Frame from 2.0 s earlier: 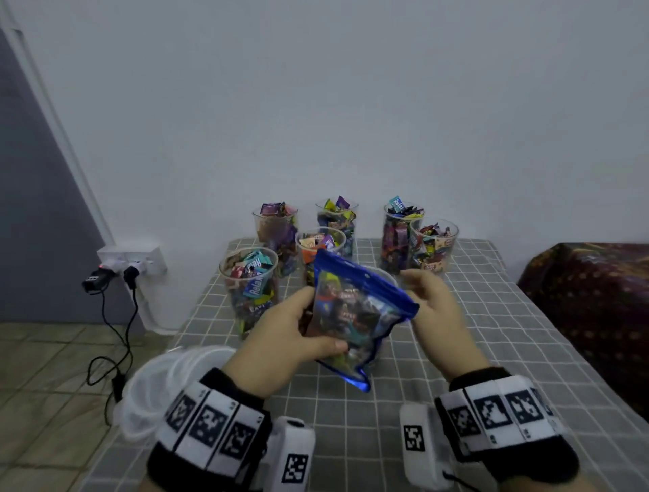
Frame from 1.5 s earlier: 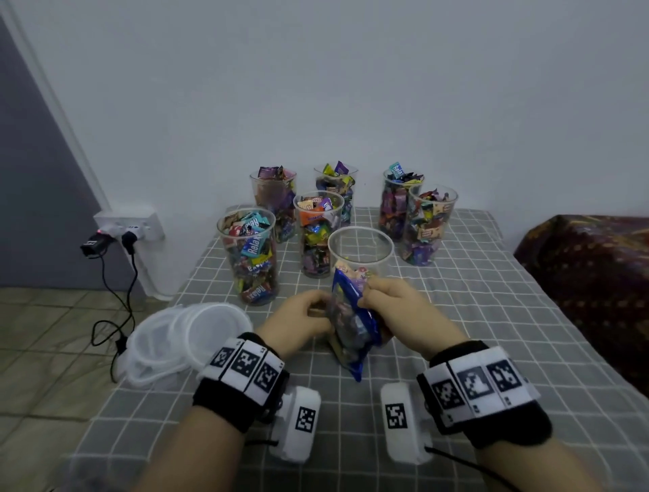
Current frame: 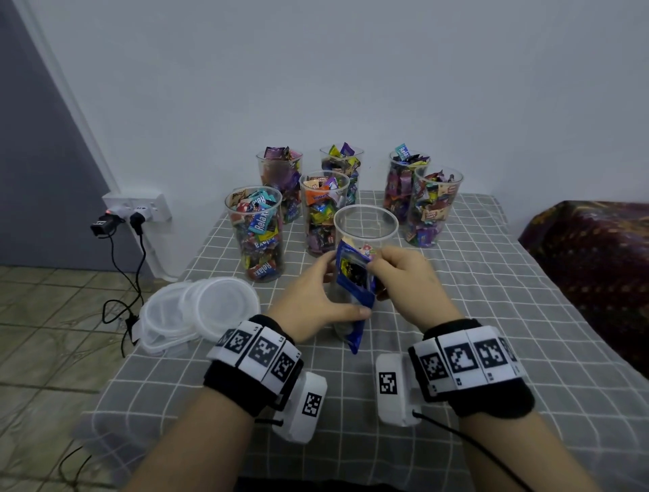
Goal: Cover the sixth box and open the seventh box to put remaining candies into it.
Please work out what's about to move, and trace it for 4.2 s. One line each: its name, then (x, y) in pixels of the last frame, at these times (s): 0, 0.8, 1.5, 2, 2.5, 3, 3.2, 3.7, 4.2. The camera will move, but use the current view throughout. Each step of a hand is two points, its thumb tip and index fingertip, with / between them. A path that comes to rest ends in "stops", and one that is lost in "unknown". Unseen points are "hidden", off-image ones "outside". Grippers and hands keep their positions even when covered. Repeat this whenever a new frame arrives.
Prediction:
blue-edged candy pouch: (354, 291) (349, 162) (421, 179) (402, 174) (381, 168) (376, 158) (368, 152) (371, 150) (395, 156)
left hand: (376, 313)/(352, 251) (356, 150)/(339, 138) (384, 202)/(363, 172) (376, 201)/(371, 182) (348, 191)/(348, 193) (333, 176)/(334, 178) (331, 174)/(331, 175) (328, 173)/(332, 177) (352, 182)/(350, 182)
right hand: (367, 260)/(372, 278) (366, 224)/(353, 263) (433, 169)/(451, 166) (397, 162)/(439, 134) (382, 157)/(408, 136) (402, 189)/(385, 187) (391, 188)/(382, 192) (410, 179)/(404, 189) (422, 195)/(420, 205)

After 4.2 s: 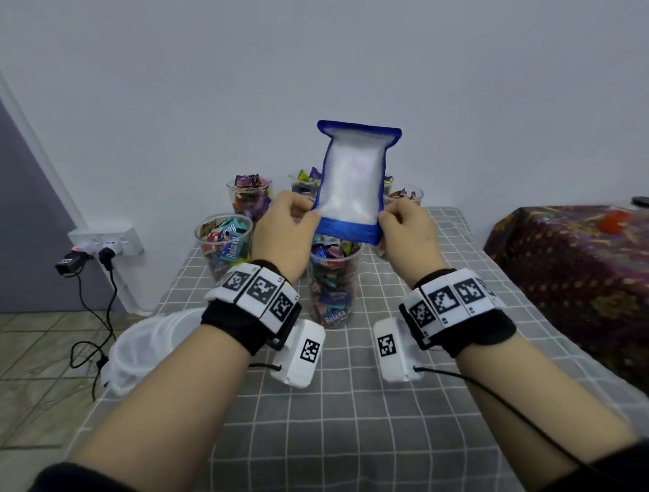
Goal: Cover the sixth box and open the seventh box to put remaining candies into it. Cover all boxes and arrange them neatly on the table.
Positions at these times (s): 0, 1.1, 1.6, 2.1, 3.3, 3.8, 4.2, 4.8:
blue-edged candy pouch: (354, 181) outside outside outside hidden hidden hidden hidden
clear plastic candy tub with mixed sweets: (334, 281) (334, 281) (334, 281) (334, 281) (332, 278) (332, 289) (332, 301) (332, 306)
round translucent plastic lid: hidden hidden hidden (199, 341) (199, 341) (199, 339) (200, 340) (318, 243)
left hand: (316, 207)/(313, 208) (517, 387)/(495, 349) (510, 386)/(490, 352) (452, 379)/(430, 342) (295, 344)/(261, 294) (246, 341)/(214, 279) (236, 357)/(215, 291) (353, 269)/(328, 213)
right hand: (383, 215)/(381, 225) outside outside (597, 337)/(589, 344) (314, 278)/(348, 243) (312, 293)/(348, 254) (310, 306)/(346, 262) (310, 311)/(342, 264)

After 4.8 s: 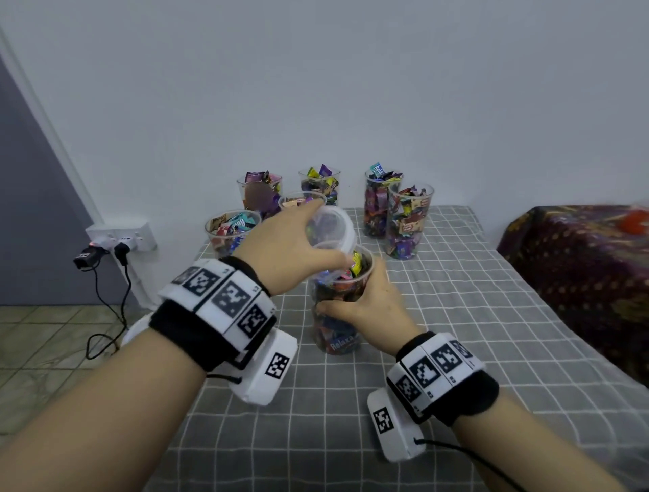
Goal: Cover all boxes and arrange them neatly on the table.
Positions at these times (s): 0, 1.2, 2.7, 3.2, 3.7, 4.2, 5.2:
clear plastic candy tub with mixed sweets: (339, 300) (336, 297) (341, 295) (401, 267) (473, 246) (476, 237) (481, 236)
clear candy tub with teal wrappers on top: (234, 240) (234, 240) (234, 240) (243, 253) (241, 258) (261, 263) (348, 285)
round translucent plastic lid: (324, 235) (334, 255) (342, 254) (405, 231) (484, 209) (487, 203) (492, 202)
left hand: (360, 261)/(335, 206) (358, 304)/(356, 269) (354, 307)/(346, 263) (265, 227)/(215, 195) (259, 242)/(210, 228) (277, 248)/(254, 233) (339, 308)/(311, 248)
right hand: (316, 304)/(349, 258) (310, 258)/(315, 226) (334, 291)/(349, 228) (386, 258)/(411, 222) (459, 223)/(499, 211) (456, 218)/(522, 189) (339, 303)/(352, 250)

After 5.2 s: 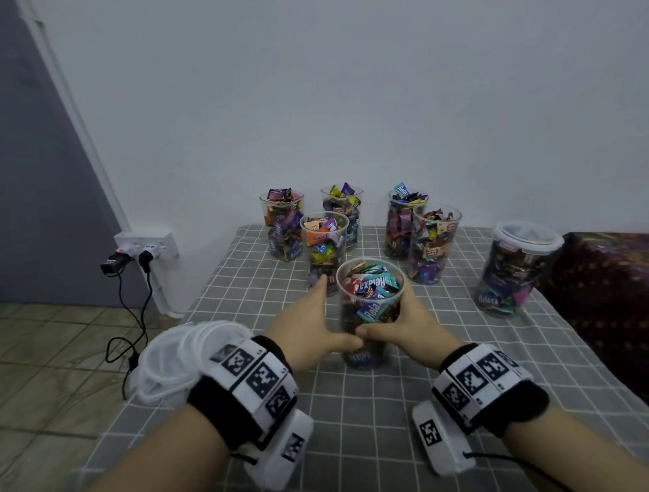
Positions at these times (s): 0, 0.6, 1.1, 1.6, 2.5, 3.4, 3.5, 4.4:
clear candy tub with teal wrappers on top: (368, 312) (368, 313) (372, 318) (373, 321) (375, 319) (373, 318) (373, 318) (383, 321)
round translucent plastic lid: (218, 350) (237, 353) (314, 272) (378, 267) (381, 277) (377, 279) (377, 278) (388, 282)
left hand: (359, 340)/(331, 273) (262, 370)/(261, 325) (336, 291)/(315, 265) (399, 285)/(378, 250) (409, 304)/(384, 265) (346, 289)/(357, 273) (346, 289)/(358, 272) (358, 294)/(364, 273)
right hand: (358, 334)/(374, 277) (356, 332)/(376, 278) (360, 336)/(378, 280) (363, 336)/(379, 282) (366, 340)/(385, 271) (368, 319)/(388, 264) (368, 318)/(389, 263) (373, 328)/(403, 267)

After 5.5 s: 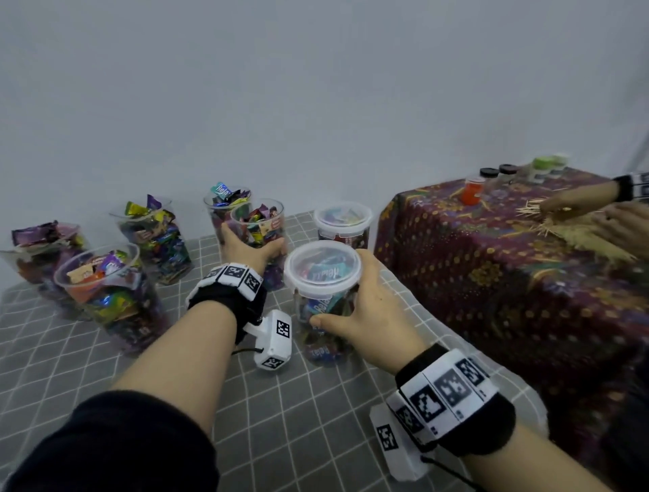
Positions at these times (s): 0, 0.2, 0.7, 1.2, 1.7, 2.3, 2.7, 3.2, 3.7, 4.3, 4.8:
clear candy tub with peach and red wrappers: (260, 244) (263, 245) (249, 271) (198, 332) (139, 412) (142, 407) (143, 407) (143, 409) (146, 406) (151, 405) (141, 413)
round translucent plastic lid: outside outside outside outside outside outside outside outside (101, 365) (111, 368) (119, 364)
left hand: (287, 238)/(227, 220) (288, 240)/(244, 233) (268, 272)/(238, 257) (222, 339)/(195, 305) (172, 425)/(154, 352) outside outside (27, 427)/(78, 303) (159, 368)/(141, 288) (154, 386)/(141, 295) (92, 391)/(117, 338)
right hand: (311, 316)/(339, 252) (311, 316)/(339, 253) (308, 323)/(340, 251) (273, 383)/(304, 376) (144, 421)/(164, 332) (140, 421)/(163, 342) (143, 420)/(165, 346) (136, 424)/(163, 345) (138, 422)/(165, 343) (139, 423)/(205, 288) (148, 422)/(166, 320)

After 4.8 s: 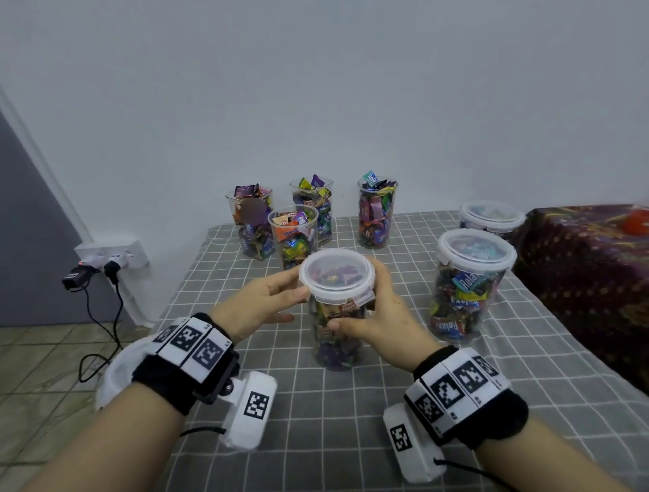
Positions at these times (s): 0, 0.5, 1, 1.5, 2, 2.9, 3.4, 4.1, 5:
clear candy tub with peach and red wrappers: (338, 313) (336, 312) (334, 310) (336, 296) (388, 243) (413, 225) stops
clear candy tub with orange wrappers on top: (295, 241) (295, 241) (295, 241) (295, 241) (294, 237) (287, 232) (284, 228) (285, 232) (274, 286)
clear candy tub with protruding light-blue wrapper: (376, 213) (376, 213) (376, 213) (376, 213) (376, 213) (376, 213) (380, 209) (353, 225) (347, 300)
round translucent plastic lid: (338, 274) (335, 272) (333, 271) (334, 261) (391, 214) (415, 195) stops
left hand: (313, 289)/(320, 263) (312, 290)/(321, 268) (308, 287)/(320, 268) (296, 253)/(295, 231) (316, 233)/(264, 207) (304, 233)/(272, 209) (304, 233)/(272, 209) (305, 234)/(273, 213) (300, 288)/(265, 252)
right hand: (331, 325)/(352, 259) (350, 298)/(353, 255) (348, 296)/(353, 254) (326, 316)/(347, 255) (370, 246)/(410, 224) (353, 220)/(381, 207) (354, 209)/(396, 205) (335, 228)/(366, 217) (330, 321)/(355, 279)

